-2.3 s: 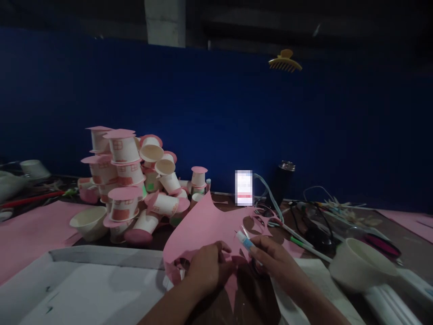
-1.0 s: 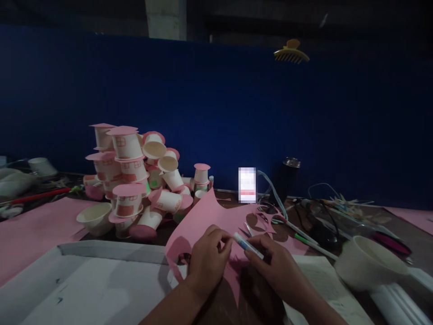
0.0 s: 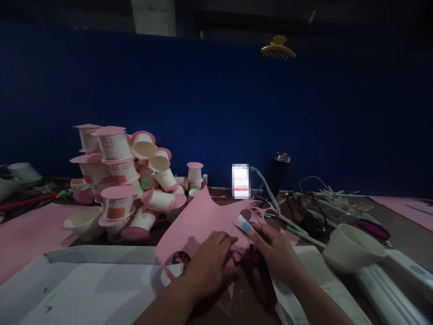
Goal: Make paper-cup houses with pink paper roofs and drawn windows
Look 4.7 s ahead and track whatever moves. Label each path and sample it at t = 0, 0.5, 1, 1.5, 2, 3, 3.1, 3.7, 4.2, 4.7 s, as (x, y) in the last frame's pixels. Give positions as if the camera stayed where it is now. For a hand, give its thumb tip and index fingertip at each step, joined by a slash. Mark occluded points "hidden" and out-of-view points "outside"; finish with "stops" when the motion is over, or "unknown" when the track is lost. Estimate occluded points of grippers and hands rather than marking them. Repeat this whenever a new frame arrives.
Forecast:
white and blue glue stick: (246, 227) (245, 240) (239, 244) (235, 244) (236, 244) (241, 245) (247, 239) (243, 245) (237, 241) (244, 238)
pink paper roof circle: (236, 250) (230, 249) stops
left hand: (238, 268)/(241, 240) (226, 242)/(227, 251) stops
right hand: (250, 230)/(245, 229) (247, 242)/(244, 234) (238, 245)/(235, 241) (236, 248)/(230, 248) (238, 244)/(232, 239) (241, 243)/(240, 245) (245, 238)/(244, 238) (243, 242)/(244, 245) (236, 241)/(232, 238) (243, 237)/(239, 230)

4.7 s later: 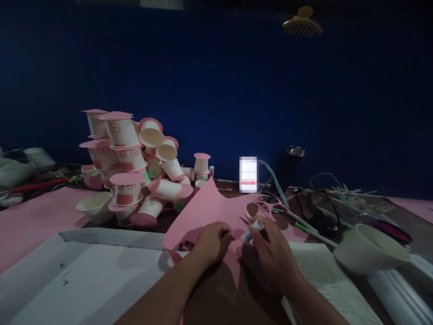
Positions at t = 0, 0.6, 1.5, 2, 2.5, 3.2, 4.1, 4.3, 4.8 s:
white and blue glue stick: (252, 231) (242, 230) (254, 233) (244, 236) (251, 237) (252, 238) (248, 239) (251, 237) (252, 236)
right hand: (251, 230)/(247, 223) (242, 231)/(238, 226) (252, 225)/(251, 220) (242, 235)/(242, 232) (250, 233)/(252, 234) (249, 233)/(251, 234) (246, 240)/(243, 241) (251, 234)/(249, 234) (250, 233)/(249, 232)

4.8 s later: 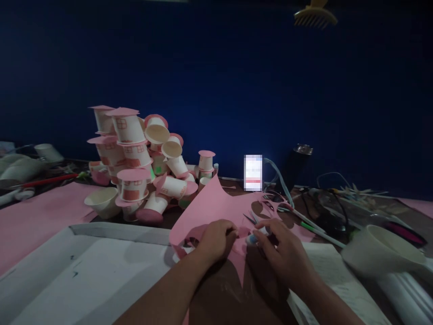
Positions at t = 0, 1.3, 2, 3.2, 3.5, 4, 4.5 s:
white and blue glue stick: (258, 235) (256, 233) (258, 233) (252, 238) (260, 231) (261, 220) (249, 224)
pink paper roof circle: (241, 236) (243, 235) (245, 235) (241, 236) (243, 235) (245, 245) (245, 245)
left hand: (235, 232)/(237, 239) (240, 229)/(236, 241) (240, 231)/(237, 241) (236, 232)/(238, 241) (238, 232)/(238, 239) (228, 216)/(235, 208) (245, 230)/(247, 223)
right hand: (256, 231)/(255, 231) (261, 221)/(253, 213) (262, 219)/(254, 216) (251, 223)/(264, 238) (260, 218)/(270, 234) (270, 216)/(265, 211) (259, 224)/(252, 212)

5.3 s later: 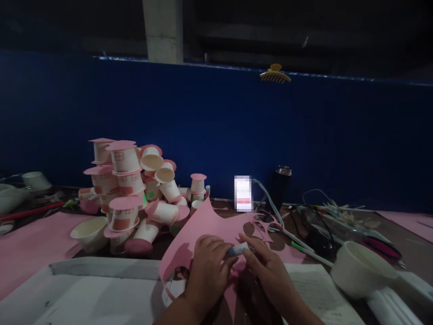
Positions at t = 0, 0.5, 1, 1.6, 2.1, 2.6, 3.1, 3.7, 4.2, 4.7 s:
white and blue glue stick: (237, 249) (240, 250) (258, 244) (240, 254) (237, 256) (245, 254) (241, 258) (240, 261) (239, 260) (237, 258)
pink paper roof circle: (233, 272) (233, 272) (236, 265) (231, 261) stops
left hand: (236, 257)/(237, 250) (239, 257)/(239, 247) (235, 267)/(236, 261) (226, 254)/(227, 265) (228, 252)/(229, 265) (226, 257)/(228, 266) stops
right hand: (246, 247)/(241, 235) (243, 250)/(240, 238) (262, 237)/(259, 243) (241, 251)/(240, 256) (238, 259)/(234, 261) (244, 253)/(245, 257) (239, 260)/(241, 262) (238, 261)/(241, 264) (237, 260)/(239, 262) (237, 257)/(237, 255)

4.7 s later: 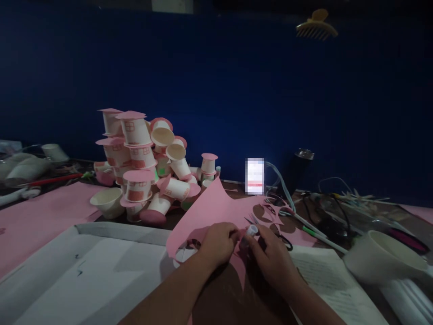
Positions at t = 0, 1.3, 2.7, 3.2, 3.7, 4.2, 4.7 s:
white and blue glue stick: (249, 236) (252, 238) (309, 220) (297, 224) (298, 227) (307, 228) (307, 228)
pink paper roof circle: (240, 238) (241, 239) (244, 235) (245, 232) (244, 231) (247, 232) (242, 231)
left hand: (238, 233)/(239, 242) (236, 234)/(238, 243) (243, 231)/(242, 243) (243, 228)/(244, 234) (241, 226)/(243, 231) (243, 228)/(248, 230) (230, 219)/(230, 214)
right hand: (249, 234)/(249, 233) (250, 238)/(251, 239) (316, 209)/(307, 217) (301, 214)/(299, 212) (299, 216)/(298, 216) (263, 231)/(259, 214) (261, 233)/(251, 229)

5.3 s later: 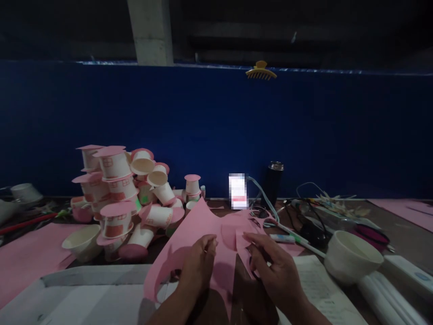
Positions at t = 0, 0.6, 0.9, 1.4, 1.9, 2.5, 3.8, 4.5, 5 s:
pink paper roof circle: (231, 237) (232, 236) (231, 236) (233, 238) (232, 238) (232, 238) (232, 244) (238, 255) (229, 256)
left hand: (213, 241)/(216, 239) (223, 243)/(226, 254) (228, 245)/(229, 259) (228, 247)/(230, 259) (229, 247)/(231, 261) (233, 248)/(232, 260) (231, 254)/(231, 260) (229, 259)/(234, 261) (207, 250)/(217, 240)
right hand: (252, 248)/(243, 237) (242, 244)/(240, 238) (242, 244)/(241, 238) (242, 242)/(253, 221) (241, 241)/(246, 226) (240, 241)/(246, 227) (233, 249)/(230, 244) (235, 255)/(234, 255) unknown

